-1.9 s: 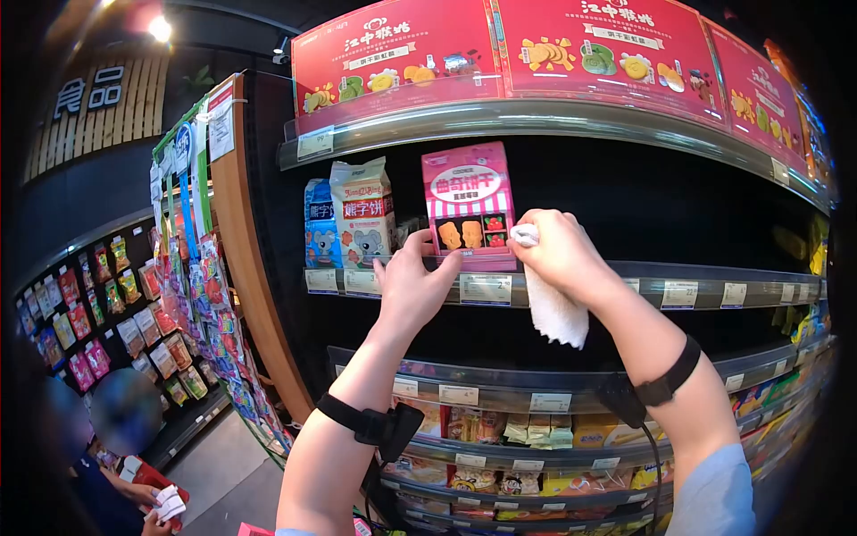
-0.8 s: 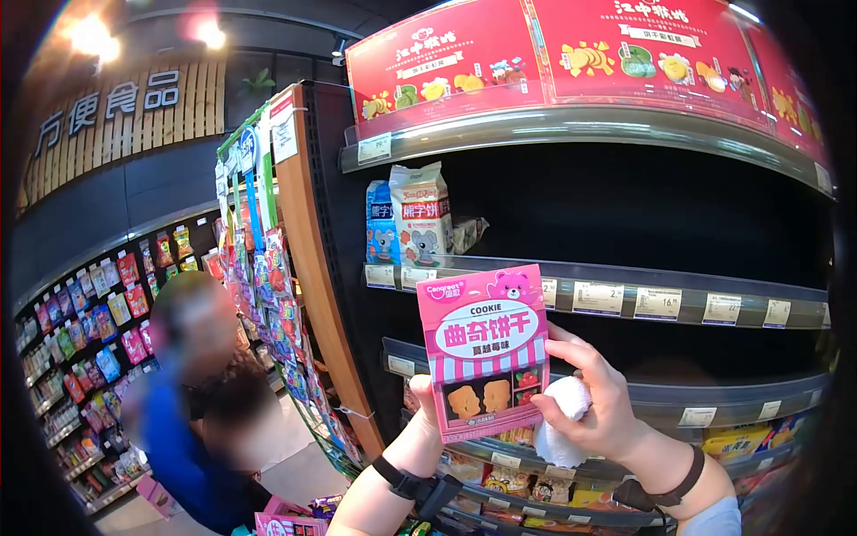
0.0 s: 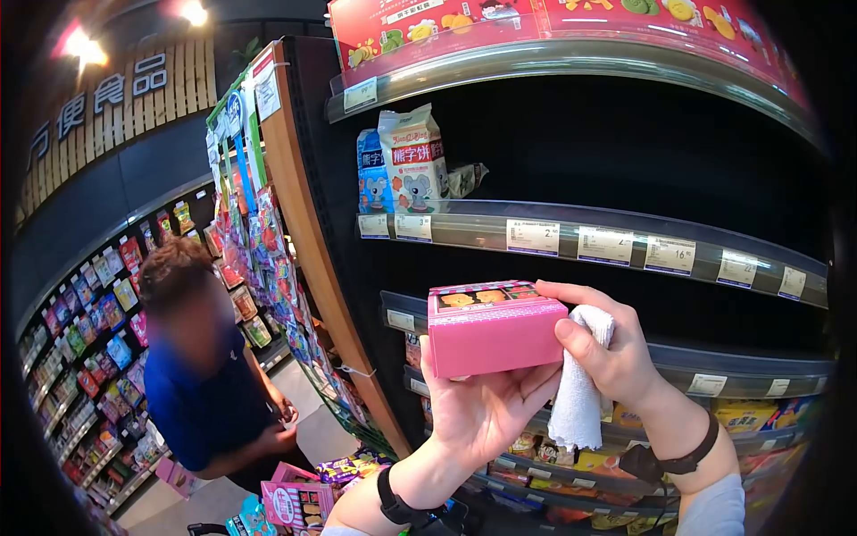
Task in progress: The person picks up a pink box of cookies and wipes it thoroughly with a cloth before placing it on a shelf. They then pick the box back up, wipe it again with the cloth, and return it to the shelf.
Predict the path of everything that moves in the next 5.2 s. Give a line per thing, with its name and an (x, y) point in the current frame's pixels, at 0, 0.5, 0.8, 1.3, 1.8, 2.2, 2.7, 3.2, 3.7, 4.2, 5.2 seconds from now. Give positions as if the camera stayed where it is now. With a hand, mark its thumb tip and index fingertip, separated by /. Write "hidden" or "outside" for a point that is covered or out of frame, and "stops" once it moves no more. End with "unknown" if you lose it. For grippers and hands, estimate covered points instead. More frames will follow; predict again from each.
pink cookie box: (493, 328) (489, 339) (491, 340) (487, 342) (489, 346) (489, 347) (489, 260) (509, 148) (516, 154) (517, 155) (510, 212)
white cloth: (578, 386) (577, 389) (578, 387) (574, 391) (570, 393) (570, 394) (560, 387) (576, 243) (582, 243) (583, 244) (499, 485)
left hand: (424, 336)/(522, 311) (427, 347)/(536, 339) (432, 350)/(539, 342) (434, 351)/(535, 344) (437, 359)/(538, 351) (432, 356)/(537, 352) (532, 304)/(410, 258) (495, 228)/(464, 169) (504, 217)/(470, 174) (506, 214)/(475, 183) outside/(197, 517)
right hand: (562, 328)/(544, 290) (546, 326)/(536, 302) (547, 325)/(539, 303) (539, 327)/(537, 307) (533, 329)/(537, 313) (535, 330)/(536, 315) (512, 333)/(542, 259) (550, 175)/(577, 145) (555, 186)/(566, 178) (558, 186)/(570, 176) (486, 460)/(474, 448)

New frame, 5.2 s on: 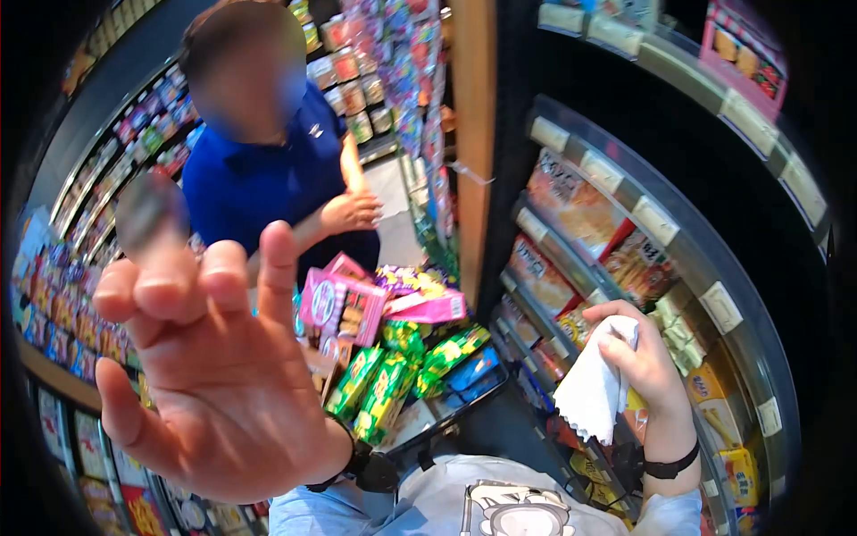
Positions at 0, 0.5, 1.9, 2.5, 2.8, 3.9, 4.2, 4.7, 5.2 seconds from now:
white cloth: (596, 382) (468, 377) (624, 317) (631, 348) (602, 348) (611, 372) (594, 373) (589, 393) (607, 323)
pink cookie box: (343, 307) (343, 307) (524, 351) (537, 363) (526, 373) (500, 369) (508, 377) (505, 378) (514, 340)
left hand: (118, 391)/(119, 313) (281, 393)/(294, 376) (531, 372)/(522, 339) (533, 383)/(538, 353) (517, 369)/(536, 354) (500, 343)/(537, 347) (501, 359)/(535, 354) (498, 362)/(527, 354) (503, 323)/(537, 324)
right hand: (602, 342)/(591, 318) (428, 330)/(435, 324) (591, 377)/(624, 318) (643, 345)/(635, 329) (601, 388)/(608, 352) (606, 402)/(623, 369) (587, 406)/(591, 376) (579, 424)/(583, 394) (590, 386)/(606, 343)

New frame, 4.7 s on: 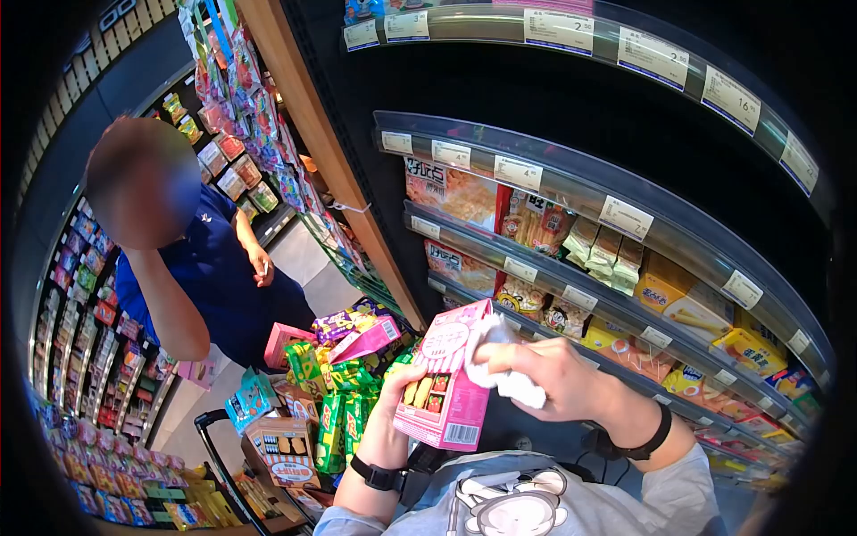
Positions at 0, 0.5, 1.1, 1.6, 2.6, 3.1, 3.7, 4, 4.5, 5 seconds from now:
white cloth: (501, 362) (482, 293) (433, 392) (505, 343) (263, 525) (303, 436) (265, 461) (286, 450) (245, 508) (257, 439)
pink cookie box: (447, 375) (439, 340) (412, 336) (414, 333) (277, 495) (240, 478) (299, 464) (295, 471) (289, 482) (304, 471)
left hand: (418, 366)/(449, 347) (409, 330)/(443, 317) (386, 331)/(421, 322) (388, 330)/(411, 322) (272, 521)/(295, 487) (229, 499)/(255, 471) (270, 475)/(293, 450) (270, 486)/(294, 465) (272, 504)/(292, 480) (284, 495)/(308, 462)
right hand: (508, 394)/(491, 366) (500, 355)/(484, 312) (470, 431)/(445, 414) (533, 333)/(516, 329) (289, 517)/(206, 490) (291, 446)/(321, 364) (317, 494)/(267, 482) (327, 475)/(286, 465) (258, 494)/(207, 488) (287, 451)/(250, 438)

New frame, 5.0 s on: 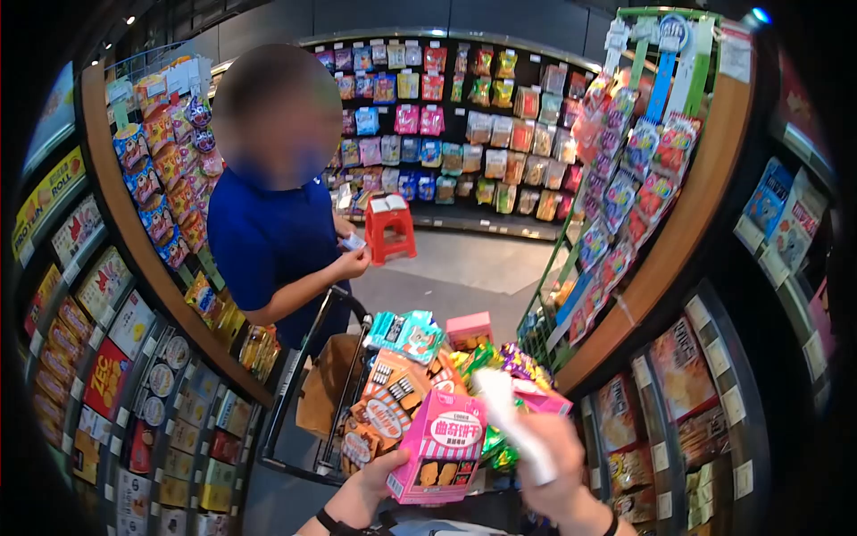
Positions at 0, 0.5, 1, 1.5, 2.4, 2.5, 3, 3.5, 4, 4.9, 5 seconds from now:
white cloth: (512, 422) (483, 440) (515, 422) (461, 421) (530, 432) (525, 433) (533, 436) (502, 452) (516, 438) (464, 463) (467, 463)
pink cookie box: (439, 449) (453, 452) (446, 457) (439, 461) (472, 419) (466, 421) (463, 431) (425, 400) (448, 405) (462, 406) (467, 407)
left hand: (405, 450)/(440, 442) (428, 452)/(447, 450) unknown
right hand: (523, 451)/(517, 420) (484, 484)/(477, 449) (526, 423)/(528, 393) (461, 468)/(457, 418) (505, 441)/(515, 405) (501, 444)/(509, 411) (530, 429)/(517, 412) (498, 465)/(491, 452) (512, 453)/(507, 433) (479, 472)/(454, 458) (481, 470)/(457, 458)

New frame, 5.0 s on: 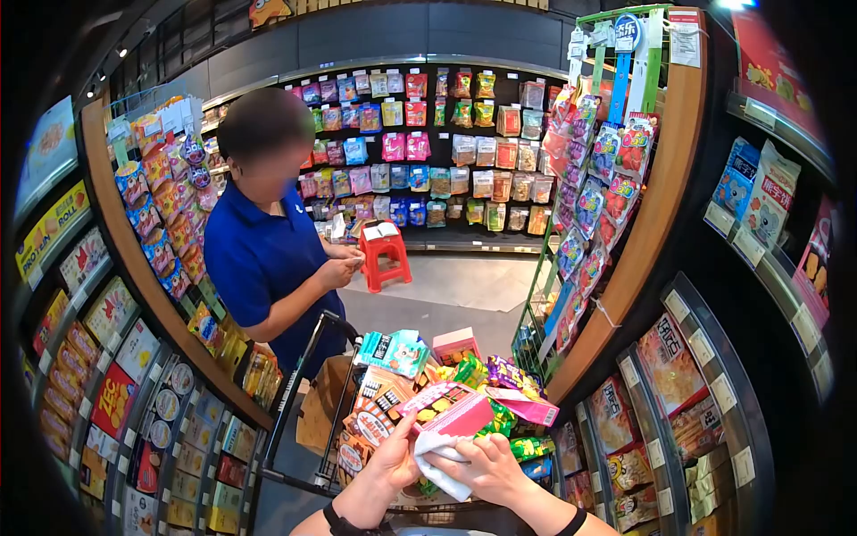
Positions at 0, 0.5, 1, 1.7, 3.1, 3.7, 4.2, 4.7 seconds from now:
white cloth: (442, 462) (453, 461) (456, 452) (517, 423) (441, 446) (461, 448) (433, 457) (504, 446)
pink cookie box: (445, 413) (448, 411) (449, 410) (469, 392) (461, 404) (424, 397) (445, 402) (454, 397)
left hand: (412, 411)/(439, 410) (413, 409)/(443, 409) (410, 407)/(440, 404) (439, 416)/(412, 385) (407, 411)/(451, 406) (379, 392)/(436, 382) (400, 402)/(451, 396) (409, 412)/(448, 399)
right hand: (457, 469)/(431, 457) (465, 471)/(442, 457) (467, 469)/(449, 449) (492, 425)/(499, 400) (452, 473)/(433, 437) (479, 463)/(454, 446) (458, 469)/(429, 454) (501, 436)/(491, 425)

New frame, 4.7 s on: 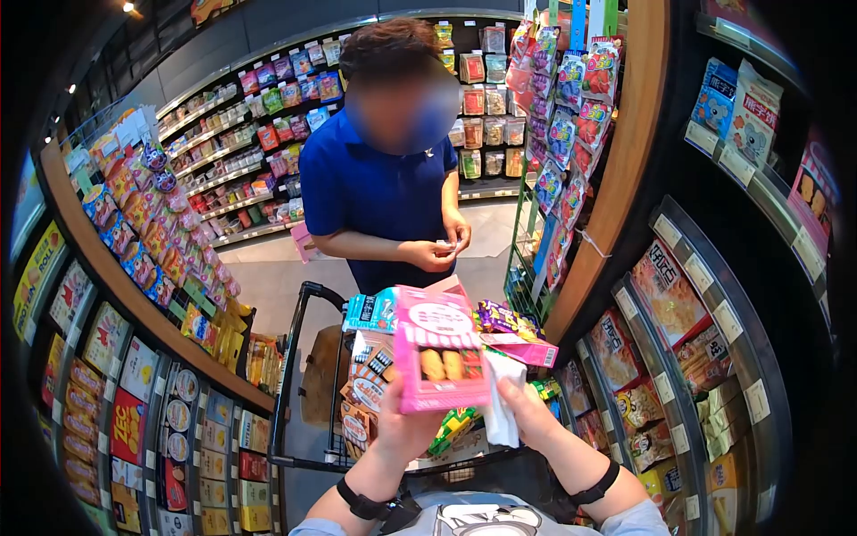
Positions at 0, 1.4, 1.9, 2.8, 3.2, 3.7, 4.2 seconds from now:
white cloth: (502, 395) (534, 389) (522, 379) (480, 434) (473, 438) (480, 418) (521, 405)
pink cookie box: (441, 348) (475, 397) (500, 408) (502, 374) (494, 371) (474, 351) (482, 361)
left hand: (394, 372)/(436, 352) (451, 389)/(460, 384) (499, 409)/(489, 375) (475, 378)/(473, 363) (472, 378)/(476, 376) (443, 357)/(466, 352) (448, 363)/(475, 363)
right hand: (497, 385)/(486, 374) (542, 400)/(530, 374) (523, 408)/(519, 368) (494, 440)/(465, 419) (490, 453)/(460, 436) (497, 433)/(477, 421) (524, 417)/(516, 402)

